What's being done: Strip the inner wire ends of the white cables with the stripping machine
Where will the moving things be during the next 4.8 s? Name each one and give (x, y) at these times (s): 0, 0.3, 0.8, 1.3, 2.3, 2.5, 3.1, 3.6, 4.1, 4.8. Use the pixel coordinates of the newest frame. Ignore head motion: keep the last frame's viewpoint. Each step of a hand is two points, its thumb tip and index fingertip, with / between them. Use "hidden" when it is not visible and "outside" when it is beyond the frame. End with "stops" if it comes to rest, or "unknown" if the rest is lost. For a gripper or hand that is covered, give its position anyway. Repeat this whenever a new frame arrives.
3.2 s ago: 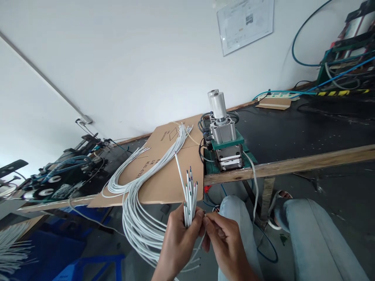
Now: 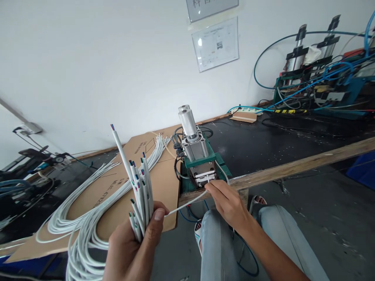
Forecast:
bundle of white cables: (142, 208) (142, 208) (144, 213) (159, 237) (174, 230) (161, 231) (171, 238) (185, 236) (164, 240) (165, 243)
single white cable: (186, 205) (187, 205) (187, 207) (183, 264) hidden hidden hidden hidden hidden hidden
single white cable: hidden hidden hidden hidden (187, 228) (185, 266) outside outside outside outside
left hand: (163, 209)/(162, 224) (163, 211)/(161, 226) (162, 214)/(163, 218) (166, 252)/(169, 256) (179, 241)/(176, 257) (170, 234)/(171, 248) (179, 245)/(177, 264) (180, 255)/(183, 264) (176, 244)/(175, 262) (178, 243)/(176, 268)
right hand: (212, 190)/(202, 187) (213, 189)/(203, 188) (212, 191)/(202, 189) (202, 242)/(191, 237) (191, 216)/(190, 218) (191, 234)/(190, 247) (182, 255)/(191, 278) (195, 257)/(189, 272) (176, 255)/(169, 279) (177, 261)/outside

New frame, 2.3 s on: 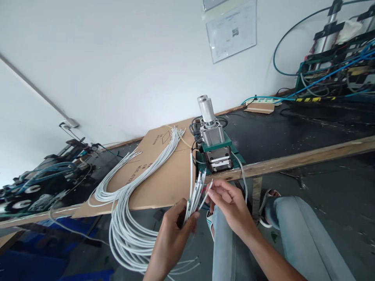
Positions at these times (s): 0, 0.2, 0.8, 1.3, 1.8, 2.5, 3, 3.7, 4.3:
bundle of white cables: (193, 201) (183, 200) (191, 206) (202, 207) (185, 209) (186, 211) (190, 208) (179, 185) (183, 183)
single white cable: (204, 198) (204, 225) (201, 240) (207, 239) (195, 242) (196, 245) (201, 241) (208, 190) (210, 181)
left hand: (198, 209)/(196, 221) (191, 202)/(192, 213) (198, 212)/(197, 225) (198, 221)/(202, 227) (195, 212)/(194, 226) (197, 212)/(195, 229) (203, 209)/(199, 224) (194, 186)/(193, 201) (196, 184)/(194, 196)
right hand: (208, 189)/(207, 192) (209, 202)/(208, 214) (201, 219)/(209, 235) (211, 223)/(207, 234) (196, 218)/(190, 236) (197, 223)/(192, 240) (202, 222)/(196, 236) (224, 179)/(216, 171) (224, 171)/(216, 166)

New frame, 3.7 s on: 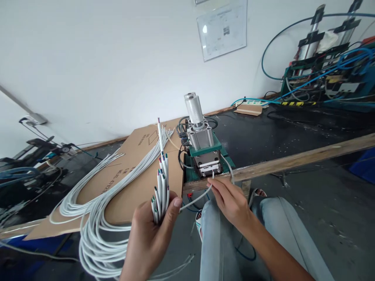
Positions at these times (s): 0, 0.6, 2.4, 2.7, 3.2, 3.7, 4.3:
bundle of white cables: (161, 198) (166, 194) (177, 208) (184, 209) (171, 211) (172, 218) (168, 218)
single white cable: (196, 200) (198, 189) (180, 274) hidden hidden hidden hidden
single white cable: hidden hidden hidden hidden (188, 254) (186, 266) (178, 269)
left hand: (179, 198)/(177, 216) (181, 194)/(179, 208) (179, 225)/(183, 229) (185, 224)/(185, 238) (178, 217)/(181, 228) (184, 225)/(185, 238) (184, 226)/(181, 241)
right hand: (213, 186)/(205, 178) (213, 177)/(205, 171) (193, 258)/(181, 253) (203, 208)/(197, 204) (191, 226)/(197, 242) (185, 234)/(193, 251) (182, 237)/(182, 257)

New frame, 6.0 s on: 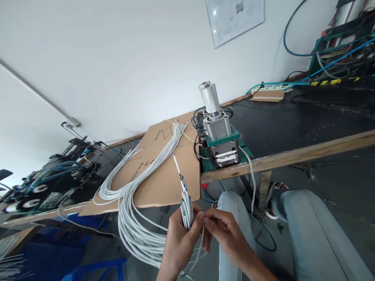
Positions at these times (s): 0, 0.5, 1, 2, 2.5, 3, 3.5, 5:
bundle of white cables: (186, 208) (188, 203) (180, 179) (180, 184) (188, 191) (195, 197) (199, 189) (185, 196)
single white cable: (201, 244) (202, 244) (214, 189) (212, 182) (213, 182) (207, 233) hidden hidden
left hand: (202, 209)/(200, 220) (203, 205)/(199, 219) (194, 181)/(196, 192) (196, 190)/(195, 204) unknown
right hand: (202, 217)/(199, 232) (215, 230)/(200, 226) (233, 172)/(226, 164) (230, 165)/(221, 159) (230, 165)/(222, 160) (227, 206)/(219, 201) (213, 232)/(202, 223) (208, 202)/(203, 213)

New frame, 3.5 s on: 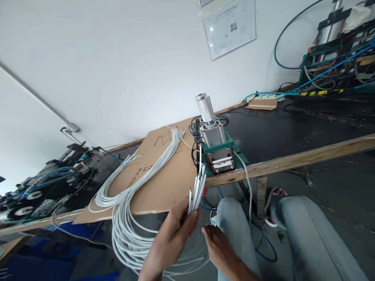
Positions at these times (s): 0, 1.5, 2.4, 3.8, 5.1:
bundle of white cables: (196, 195) (182, 203) (195, 207) (186, 204) (179, 180)
single white cable: hidden (205, 233) (207, 241) (201, 246) (210, 187)
left hand: (198, 210)/(199, 224) (194, 203)/(192, 212) (198, 220)/(199, 228) (202, 211)/(201, 226) (192, 183)/(192, 196)
right hand: (212, 242)/(200, 232) (205, 209)/(200, 220) (206, 224)/(213, 239) (201, 217)/(198, 233) (227, 174)/(219, 169)

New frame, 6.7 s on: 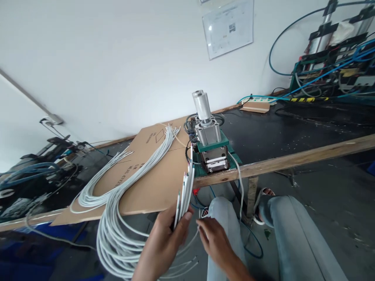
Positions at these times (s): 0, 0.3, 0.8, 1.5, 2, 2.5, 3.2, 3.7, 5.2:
bundle of white cables: (184, 201) (187, 201) (192, 200) (180, 210) (187, 214) (196, 217) (192, 219) (198, 219) (164, 187)
single white cable: (192, 240) (185, 261) hidden hidden hidden hidden hidden hidden hidden
single white cable: hidden hidden (204, 195) (198, 247) (201, 257) (208, 259) (201, 270) (199, 272) (199, 209)
left hand: (192, 211)/(192, 221) (191, 212)/(192, 223) (196, 211)/(193, 228) (189, 217)/(191, 226) (189, 228)/(191, 238) (189, 238)/(188, 246) (189, 238)/(192, 244) (189, 241)/(189, 250) (177, 197)/(180, 200)
right hand: (204, 225)/(196, 222) (197, 245)/(183, 236) (209, 183)/(204, 189) (194, 226)/(201, 242) (195, 229)/(214, 243) (200, 239)/(207, 258) (196, 236)/(208, 254) (198, 237)/(206, 257) (221, 190)/(213, 184)

